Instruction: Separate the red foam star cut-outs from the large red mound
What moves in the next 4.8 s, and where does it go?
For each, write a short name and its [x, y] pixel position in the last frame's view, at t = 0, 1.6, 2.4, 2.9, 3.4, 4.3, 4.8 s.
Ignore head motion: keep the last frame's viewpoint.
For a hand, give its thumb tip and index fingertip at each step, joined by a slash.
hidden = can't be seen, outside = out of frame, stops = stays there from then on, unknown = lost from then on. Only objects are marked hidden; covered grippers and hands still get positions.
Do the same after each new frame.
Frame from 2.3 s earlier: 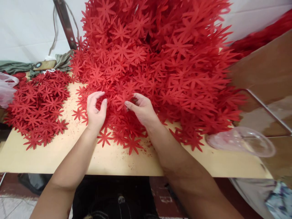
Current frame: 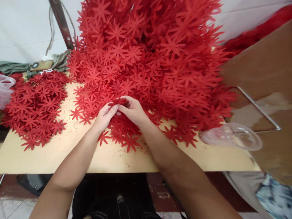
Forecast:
stack of red foam stars: [117, 104] [111, 106] [113, 100] [107, 106] [113, 106] stops
left hand: [118, 105]/[119, 109] [112, 101]/[111, 109] [108, 102]/[112, 102] [101, 98]/[103, 99] [107, 108]/[108, 106] [111, 105]/[109, 104] [117, 107]/[114, 107]
right hand: [114, 105]/[115, 103] [191, 113]/[195, 112] [114, 96]/[123, 108] [109, 108]/[113, 112] [115, 103]/[116, 107] [113, 108]/[116, 102] [114, 103]/[119, 105]

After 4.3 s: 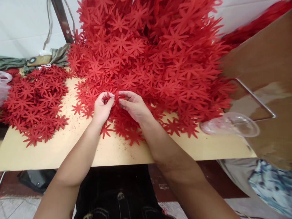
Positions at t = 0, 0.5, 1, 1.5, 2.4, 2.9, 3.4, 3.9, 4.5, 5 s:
stack of red foam stars: [116, 98] [118, 99] [122, 97] [122, 97] [119, 96] [118, 98] [109, 92] [117, 96] [117, 97] [120, 97]
left hand: [114, 98]/[113, 97] [121, 100]/[118, 100] [104, 91]/[101, 93] [108, 95]/[107, 91] [106, 90]/[101, 89] [124, 99]/[119, 96] [107, 90]/[104, 95] [116, 96]/[120, 103] [119, 99]/[120, 104] [117, 93]/[118, 100]
right hand: [117, 100]/[120, 95] [120, 95]/[123, 98] [122, 95]/[127, 95] [122, 93]/[126, 96] [120, 95]/[124, 95] [121, 96]/[121, 100] [122, 96]/[124, 95] [122, 99]/[120, 87] [118, 102]/[118, 94] [126, 95]/[128, 95]

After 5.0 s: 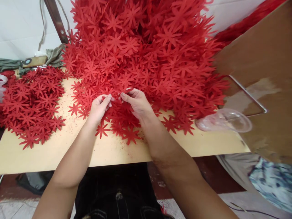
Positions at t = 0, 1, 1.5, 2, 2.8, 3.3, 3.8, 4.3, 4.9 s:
stack of red foam stars: [115, 97] [114, 96] [116, 97] [116, 98] [114, 96] [108, 96] [116, 98] [118, 98] [111, 100]
left hand: [112, 93]/[113, 100] [109, 95]/[108, 98] [114, 99]/[116, 95] [115, 98]/[114, 100] [108, 95]/[108, 97] [104, 94]/[103, 95] [116, 98]/[113, 100] [116, 100]/[115, 98] [113, 98]/[109, 106]
right hand: [120, 95]/[123, 94] [113, 100]/[117, 100] [117, 96]/[121, 95] [118, 94]/[119, 98] [117, 97]/[118, 93] [133, 84]/[134, 78] [116, 93]/[120, 92] [129, 84]/[132, 88] [112, 100]/[112, 98]

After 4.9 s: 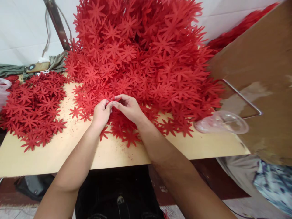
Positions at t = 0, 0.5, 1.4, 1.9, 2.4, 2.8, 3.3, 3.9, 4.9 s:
stack of red foam stars: [111, 103] [117, 100] [113, 101] [121, 98] [123, 95] [118, 96] [124, 94] [47, 128] hidden
left hand: [113, 102]/[110, 109] [116, 103]/[115, 107] [110, 100]/[107, 108] [114, 102]/[112, 105] [112, 100]/[109, 108] [110, 98]/[110, 98] [107, 102]/[108, 98] [116, 109]/[118, 97] [111, 103]/[106, 93]
right hand: [112, 103]/[112, 102] [122, 92]/[122, 95] [110, 103]/[112, 100] [127, 89]/[129, 92] [135, 86]/[138, 99] [119, 95]/[123, 103] [128, 92]/[134, 99] [53, 138]/[55, 124] [87, 96]/[81, 89]

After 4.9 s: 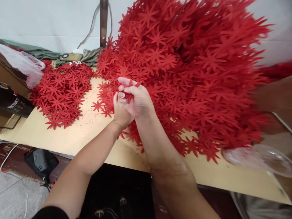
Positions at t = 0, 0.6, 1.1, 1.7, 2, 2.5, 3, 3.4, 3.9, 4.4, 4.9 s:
stack of red foam stars: [130, 90] [148, 100] [138, 103] [138, 106] [131, 105] [155, 103] [140, 95] [138, 95] [139, 96] [141, 95] [134, 96]
left hand: [138, 103]/[137, 92] [135, 96]/[138, 90] [137, 96]/[140, 90] [140, 100]/[142, 85] unknown
right hand: [122, 89]/[118, 81] [162, 81]/[144, 102] [137, 98]/[134, 93] [137, 97]/[132, 86] [142, 96]/[123, 85] [174, 86]/[152, 79] [147, 90]/[144, 88] [134, 98]/[140, 89] [140, 95]/[141, 97] [143, 92]/[139, 101] [132, 99]/[130, 97]

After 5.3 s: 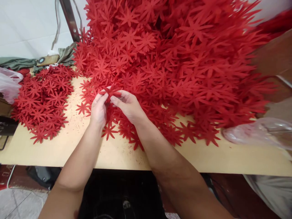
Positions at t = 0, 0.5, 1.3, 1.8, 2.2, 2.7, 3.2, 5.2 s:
stack of red foam stars: [110, 94] [109, 96] [118, 93] [113, 95] [112, 95] [118, 93] [116, 93] [117, 98]
left hand: [107, 94]/[107, 92] [106, 91]/[108, 93] [91, 90]/[91, 88] [113, 94]/[107, 97] [109, 93]/[106, 96] [118, 96]/[112, 95] [116, 94]/[112, 97] [115, 94]/[110, 95]
right hand: [111, 98]/[112, 96] [110, 100]/[114, 104] [121, 92]/[123, 94] [112, 96]/[117, 95] [116, 94]/[114, 96] [116, 90]/[120, 102] [118, 91]/[115, 92] [125, 86]/[125, 94]

